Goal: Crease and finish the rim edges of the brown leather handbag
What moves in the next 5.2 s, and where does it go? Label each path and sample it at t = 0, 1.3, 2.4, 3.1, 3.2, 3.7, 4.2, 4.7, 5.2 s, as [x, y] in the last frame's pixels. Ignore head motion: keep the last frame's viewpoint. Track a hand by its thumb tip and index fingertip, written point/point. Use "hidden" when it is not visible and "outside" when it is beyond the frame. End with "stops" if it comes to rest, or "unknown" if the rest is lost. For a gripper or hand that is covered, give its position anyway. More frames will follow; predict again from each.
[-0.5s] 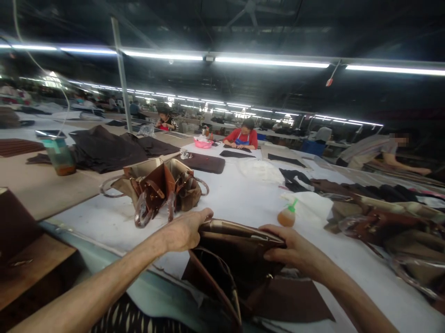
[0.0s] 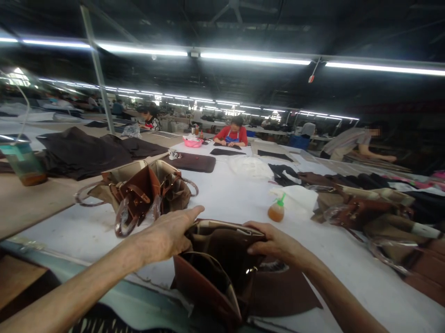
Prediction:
brown leather handbag: [219, 270] [233, 278] [230, 276] [228, 272] [227, 271] [228, 271] [228, 271] [227, 271] [228, 275]
left hand: [186, 244]/[203, 215] [235, 254]/[259, 249] [237, 242]/[231, 251] [229, 227]/[229, 235] [229, 226]/[230, 235] [223, 226]/[225, 234] [221, 225]/[225, 232] [221, 225]/[225, 231] [214, 240]/[220, 221]
right hand: [251, 253]/[241, 238] [253, 255]/[248, 242] [253, 237]/[252, 245] [247, 241]/[247, 233] [247, 237]/[247, 236] [250, 232]/[250, 241] [250, 230]/[249, 240] [248, 229]/[247, 235] [235, 225]/[240, 237]

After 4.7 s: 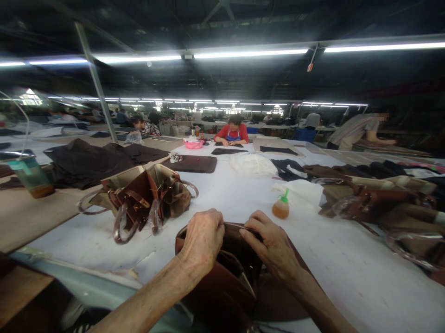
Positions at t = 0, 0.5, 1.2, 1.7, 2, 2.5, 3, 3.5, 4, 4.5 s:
brown leather handbag: [222, 275] [224, 280] [202, 294] [213, 286] [217, 283] [212, 281] [221, 282] [216, 288] [217, 285] [220, 285]
left hand: [216, 227]/[220, 232] [208, 243]/[214, 222] [157, 267]/[187, 253] [186, 260]/[204, 247] [191, 258]/[207, 247] [190, 254]/[205, 245] [187, 240]/[193, 230] [195, 248]/[198, 220] [194, 231]/[205, 232] [199, 227]/[202, 237]
right hand: [244, 229]/[244, 236] [231, 226]/[237, 238] [221, 239]/[231, 249] [229, 236]/[236, 247] [230, 238]/[238, 247] [217, 232]/[230, 244] [209, 229]/[217, 238] [221, 227]/[227, 238] [220, 225]/[225, 235] [222, 223]/[227, 234]

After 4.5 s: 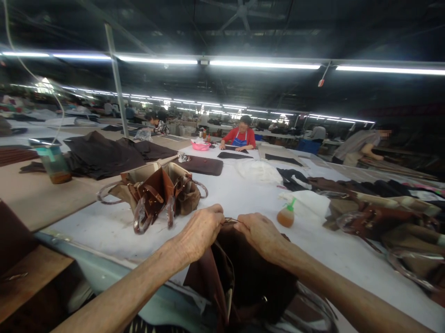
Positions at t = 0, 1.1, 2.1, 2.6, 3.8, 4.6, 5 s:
brown leather handbag: [238, 277] [241, 273] [237, 274] [227, 274] [197, 276] [198, 283] [198, 282]
left hand: [220, 224]/[221, 234] [216, 222]/[216, 226] [214, 220]/[216, 210] [208, 294]/[184, 241] [181, 243]/[199, 224] unknown
right hand: [238, 223]/[242, 234] [229, 220]/[236, 230] [217, 223]/[222, 228] [217, 218]/[220, 224] [228, 242]/[240, 248] stops

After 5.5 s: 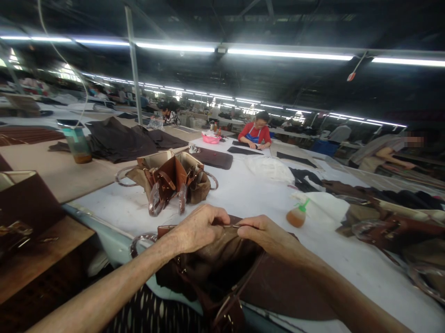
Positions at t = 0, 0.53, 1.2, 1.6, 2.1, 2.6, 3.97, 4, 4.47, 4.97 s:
brown leather handbag: [211, 268] [211, 272] [211, 280] [204, 278] [201, 275] [205, 283] [199, 296] [199, 296] [201, 304] [202, 302]
left hand: [223, 231]/[229, 232] [230, 235]/[235, 239] [226, 231]/[232, 237] [189, 241]/[193, 231] [187, 235]/[186, 244] [189, 241]/[196, 241] [174, 248]/[172, 265] [174, 247]/[172, 264] [168, 243]/[173, 264] [171, 244]/[171, 258]
right hand: [240, 233]/[243, 243] [240, 230]/[252, 245] [229, 237]/[228, 234] [226, 231]/[230, 241] [218, 224]/[231, 237] [197, 231]/[207, 241] [186, 245]/[202, 256] [186, 245]/[201, 256] [185, 247]/[198, 262] [185, 243]/[200, 257]

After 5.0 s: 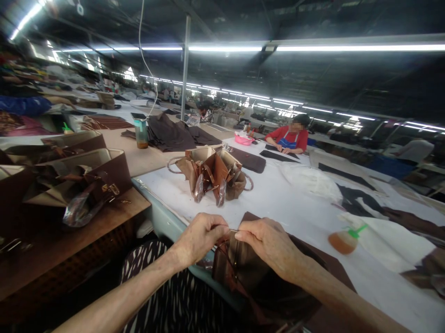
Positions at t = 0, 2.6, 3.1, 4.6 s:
brown leather handbag: [257, 287] [277, 262] [273, 265] [263, 253]
left hand: [228, 230]/[226, 241] [235, 279]/[288, 249] [262, 239]/[256, 250] [253, 214]/[250, 218]

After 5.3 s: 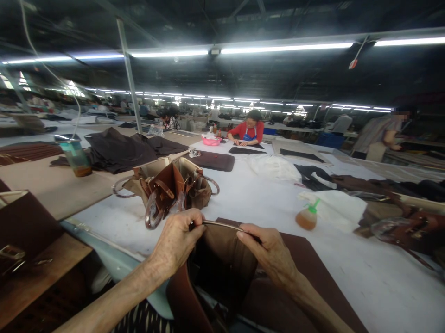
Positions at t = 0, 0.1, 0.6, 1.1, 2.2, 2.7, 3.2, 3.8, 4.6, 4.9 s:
brown leather handbag: [214, 276] [214, 276] [212, 277] [211, 276] [212, 274] [211, 274] [212, 274] [210, 274] [204, 278] [203, 279]
left hand: [200, 227]/[195, 234] [200, 226]/[195, 234] [199, 226]/[196, 233] [200, 230]/[197, 238] [202, 231]/[199, 239] [199, 228]/[197, 235] [198, 229]/[197, 235] [197, 230]/[198, 230] [194, 225]/[201, 205] [195, 225]/[203, 213]
right hand: [240, 232]/[238, 237] [241, 231]/[239, 241] [233, 243]/[236, 231] [235, 230]/[240, 241] [233, 226]/[243, 240] [232, 225]/[233, 226] [225, 223]/[231, 237] [221, 226]/[230, 234] [211, 225]/[217, 236] [203, 226]/[206, 234]

